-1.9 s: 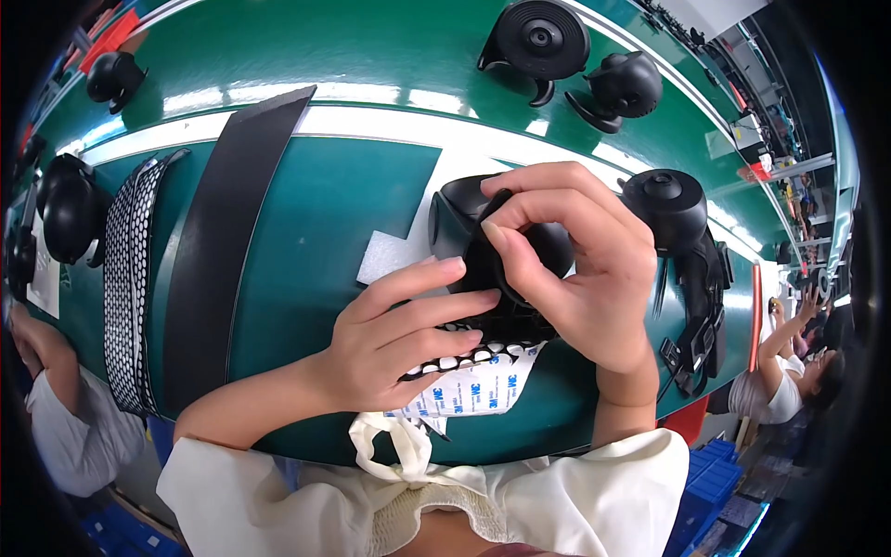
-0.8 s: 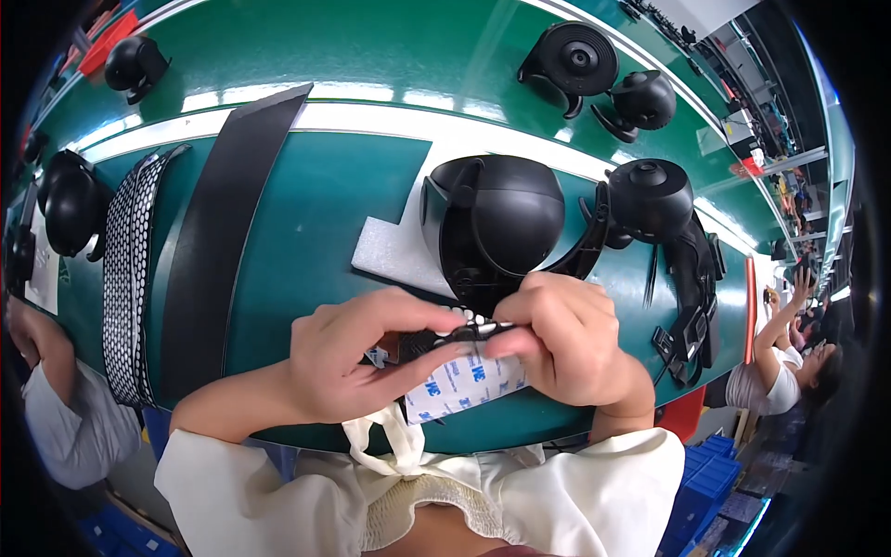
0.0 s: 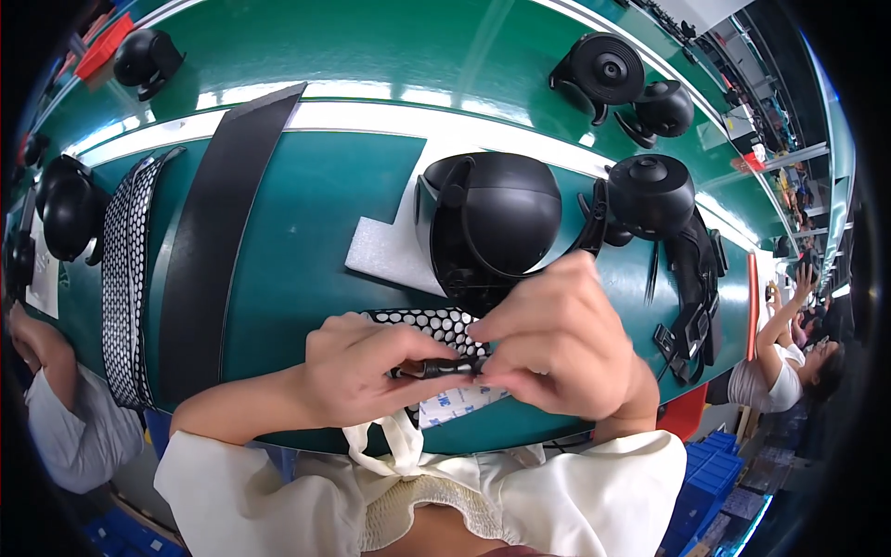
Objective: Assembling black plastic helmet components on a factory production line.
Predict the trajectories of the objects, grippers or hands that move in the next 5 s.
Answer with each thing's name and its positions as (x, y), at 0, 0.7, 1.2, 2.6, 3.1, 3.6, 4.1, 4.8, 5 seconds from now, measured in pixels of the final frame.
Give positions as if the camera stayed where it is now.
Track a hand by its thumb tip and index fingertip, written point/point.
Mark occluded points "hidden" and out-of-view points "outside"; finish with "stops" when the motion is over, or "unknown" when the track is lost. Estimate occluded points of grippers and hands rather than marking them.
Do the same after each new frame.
black helmet-shaped housing with curved stand: (496, 226) (496, 226) (496, 226) (496, 226) (496, 226) (496, 226) (530, 213) (527, 204) (511, 205)
3M sheet of black adhesive pads: (452, 390) (457, 375) (465, 373) (454, 400) (444, 410) (446, 397) (489, 375) (470, 382) (465, 383)
left hand: (448, 383)/(439, 358) (459, 367)/(447, 334) (450, 364)/(455, 331) (429, 367)/(414, 358) (424, 382)/(407, 375) (436, 380)/(423, 369) (459, 365)/(452, 343) (434, 366)/(423, 335) (429, 364)/(417, 334)
right hand: (487, 372)/(498, 354) (491, 352)/(502, 334) (498, 342)/(492, 323) (465, 406)/(481, 381) (465, 401)/(463, 383) (481, 408)/(463, 384) (635, 216)/(667, 157) (602, 233)/(629, 180) (583, 258)/(601, 206)

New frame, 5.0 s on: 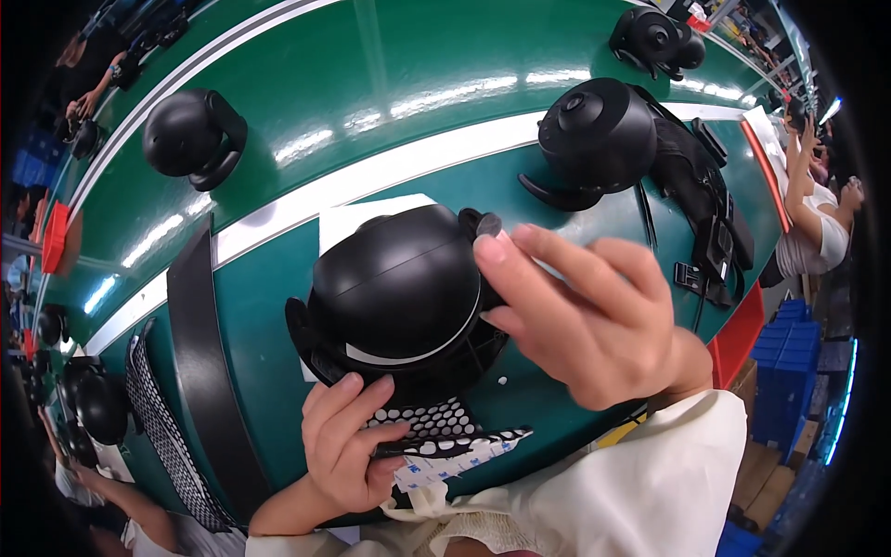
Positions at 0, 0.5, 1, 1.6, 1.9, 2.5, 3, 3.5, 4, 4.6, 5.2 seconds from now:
black helmet-shaped housing with curved stand: (397, 295) (380, 318) (382, 321) (400, 340) (400, 340) (400, 340) (400, 340) (400, 340) (400, 340) (400, 340) (370, 345)
black helmet-shaped housing with curved stand: (192, 136) (192, 136) (192, 136) (192, 136) (266, 84) (425, 128) (518, 170) stops
3M sheet of black adhesive pads: (452, 453) (433, 461) (427, 464) (451, 447) (447, 444) (444, 466) (444, 443) (445, 481) (443, 473) (480, 475) (444, 490)
left hand: (408, 452)/(394, 423) (388, 463)/(376, 429) (391, 453)/(378, 430) (388, 444)/(377, 417) (389, 437)/(381, 416) (392, 480)/(372, 439) (380, 449)/(351, 415) (419, 475)/(384, 459) (430, 456)/(395, 437) (432, 456)/(423, 438) (431, 500)/(412, 485)
right hand: (516, 297)/(497, 247) (504, 348)/(495, 341) (501, 356)/(492, 347) (279, 124)/(227, 29) (287, 119)/(228, 57) (442, 172)/(380, 73) (502, 303)/(500, 226) (440, 462)/(425, 443) (432, 448)/(425, 437) (467, 439)/(470, 432) (425, 401)/(413, 402)

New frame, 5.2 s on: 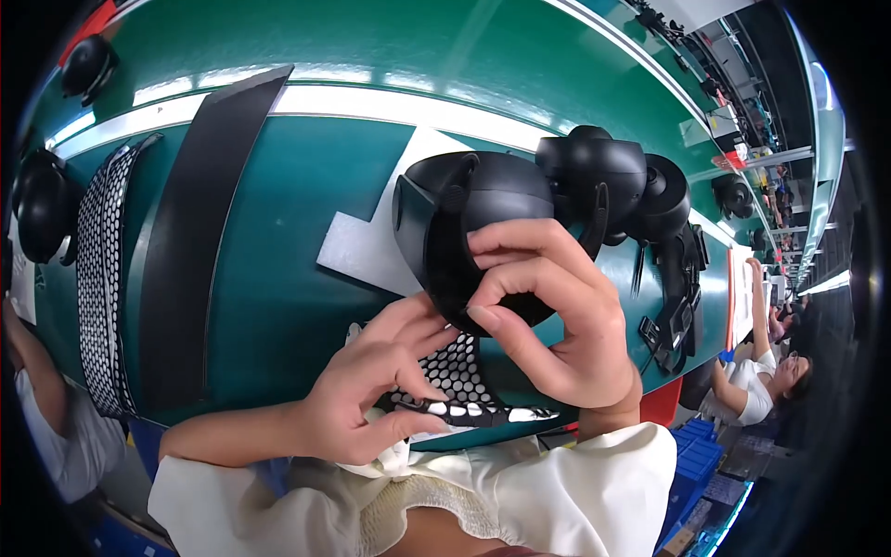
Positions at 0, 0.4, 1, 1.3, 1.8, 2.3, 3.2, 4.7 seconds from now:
black helmet-shaped housing with curved stand: (480, 230) (477, 232) (488, 240) (500, 230) (500, 230) (500, 230) (492, 233) (494, 236)
3M sheet of black adhesive pads: (466, 415) (474, 422) (462, 384) (469, 403) (468, 405) (478, 399) (481, 396) (472, 403)
left hand: (441, 427)/(433, 401) (446, 435)/(440, 412) (448, 397)/(422, 372) (459, 392)/(470, 345) (417, 349)/(396, 335) (430, 332)/(419, 328) (453, 383)/(461, 363) (463, 384)/(465, 359)
right hand: (495, 308)/(493, 301) (493, 320)/(491, 304) (547, 379)/(553, 293) (489, 388)/(505, 354) (491, 376)/(503, 346) (515, 365)/(519, 352) (529, 328)/(536, 292) (508, 384)/(518, 366)

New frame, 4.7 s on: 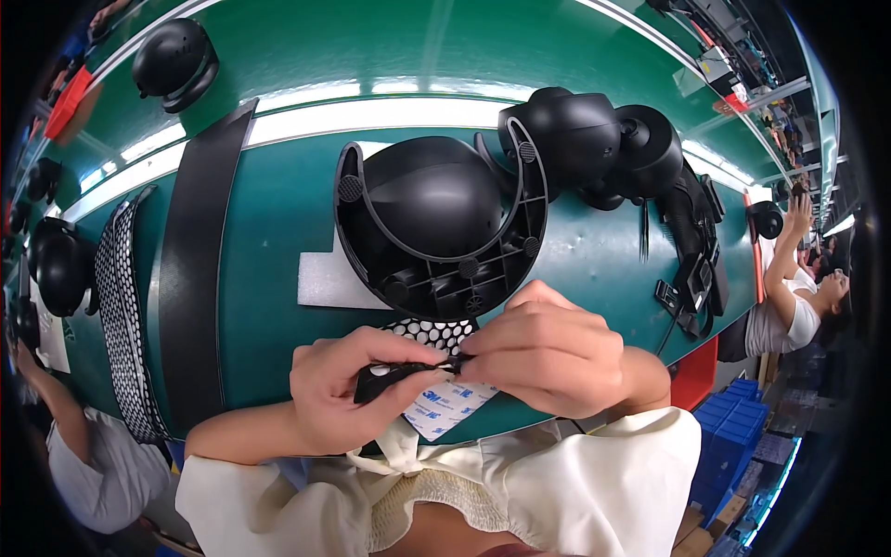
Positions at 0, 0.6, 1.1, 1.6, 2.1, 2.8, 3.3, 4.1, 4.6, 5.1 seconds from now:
black helmet-shaped housing with curved stand: (439, 223) (439, 223) (437, 224) (437, 223) (434, 219) (430, 202) (477, 16) (528, 44) stops
black helmet-shaped housing with curved stand: (175, 63) (175, 63) (175, 63) (175, 63) (175, 63) (175, 63) (175, 63) (175, 63) outside (356, 159)
3M sheet of black adhesive pads: (439, 394) (437, 394) (459, 388) (460, 393) (453, 380) (448, 385) (432, 388) (416, 376) (425, 375) (370, 368)
left hand: (432, 376)/(425, 350) (433, 377)/(431, 351) (444, 377)/(443, 357) (443, 385)/(442, 364) (430, 364)/(428, 343) (429, 360)/(430, 342) (408, 355)/(401, 343) (408, 358)/(399, 338) (384, 349)/(374, 334) (289, 325)/(289, 316)
right hand: (481, 372)/(478, 353) (479, 372)/(479, 360) (514, 301)/(524, 292) (505, 314)/(501, 304) (511, 305)/(493, 295) (501, 259)/(468, 231) outside (544, 28)/(544, 26) (428, 33)/outside (395, 236)/(414, 125)

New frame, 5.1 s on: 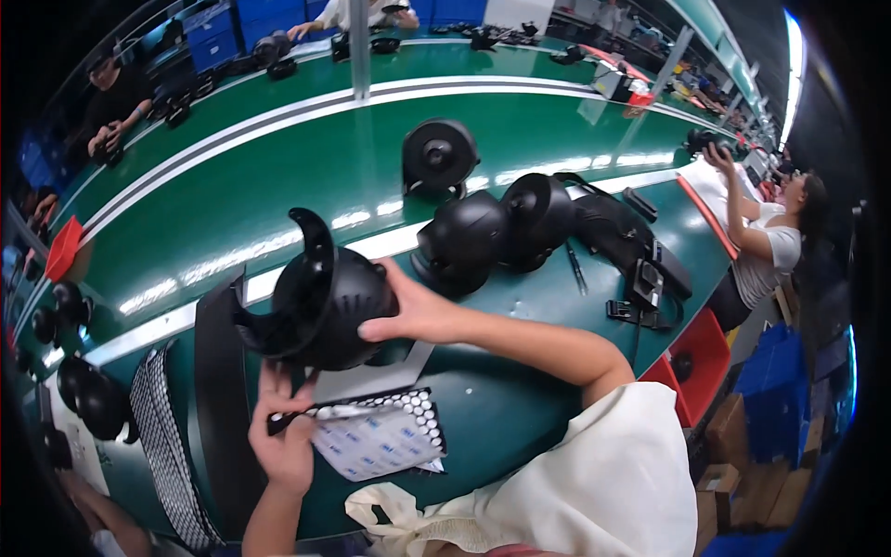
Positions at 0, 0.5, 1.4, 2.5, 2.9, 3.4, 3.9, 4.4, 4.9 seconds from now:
black helmet-shaped housing with curved stand: (323, 299) (362, 324) (357, 325) (357, 325) (357, 325) (357, 325) (357, 325) (357, 325) (354, 343)
3M sheet of black adhesive pads: (369, 434) (374, 424) (399, 418) (391, 423) (386, 421) (393, 385) (387, 380) (387, 393) (418, 402)
left hand: (306, 413)/(305, 409) (337, 419)/(324, 405) (392, 414)/(360, 388) (376, 433)/(351, 417) (377, 412)/(359, 402) (371, 408)/(355, 395) (354, 404)/(352, 400) (358, 390)/(348, 389) (369, 396)/(371, 402)
right hand: (359, 341)/(357, 264) (440, 341)/(440, 313) (399, 395)/(381, 371) (398, 405)/(391, 388) (415, 408)/(370, 382) (385, 393)/(366, 396) (393, 396)/(379, 402) (388, 365)/(373, 344) (332, 310)/(308, 253)

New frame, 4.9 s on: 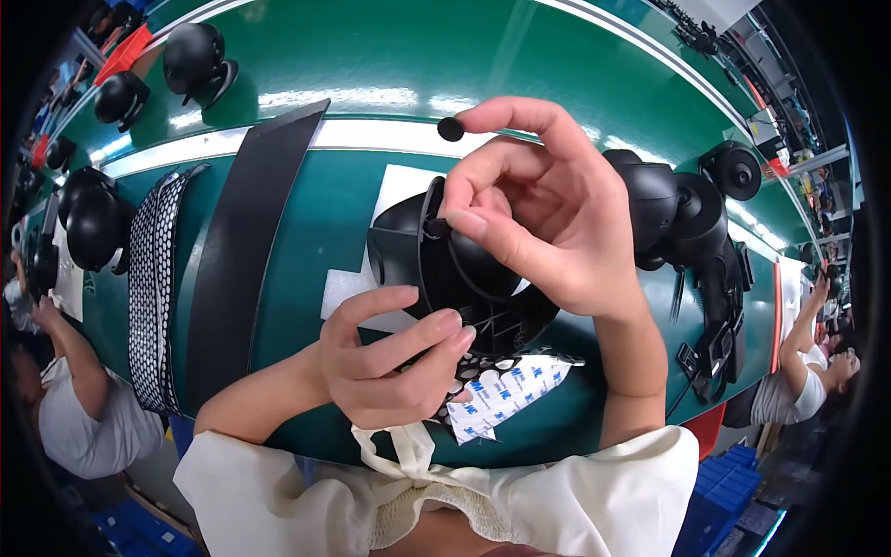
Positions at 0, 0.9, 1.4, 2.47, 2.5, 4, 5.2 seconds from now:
black helmet-shaped housing with curved stand: (448, 267) (461, 263) (462, 263) (471, 260) (471, 260) (471, 260) (434, 270)
3M sheet of black adhesive pads: (501, 390) (503, 394) (499, 393) (487, 413) (488, 412) (469, 434) (475, 424)
left hand: (441, 352)/(441, 362) (428, 366)/(427, 376) (439, 386)/(408, 371) (460, 401)/(444, 367) (455, 397)/(444, 366) (439, 405)/(425, 389) (390, 382)/(381, 384)
right hand: (465, 227)/(464, 122) (555, 251)/(568, 187) (574, 214)/(564, 203) (514, 395)/(481, 354) (515, 393)/(482, 354) (484, 410)/(484, 400) (452, 326)/(486, 270)

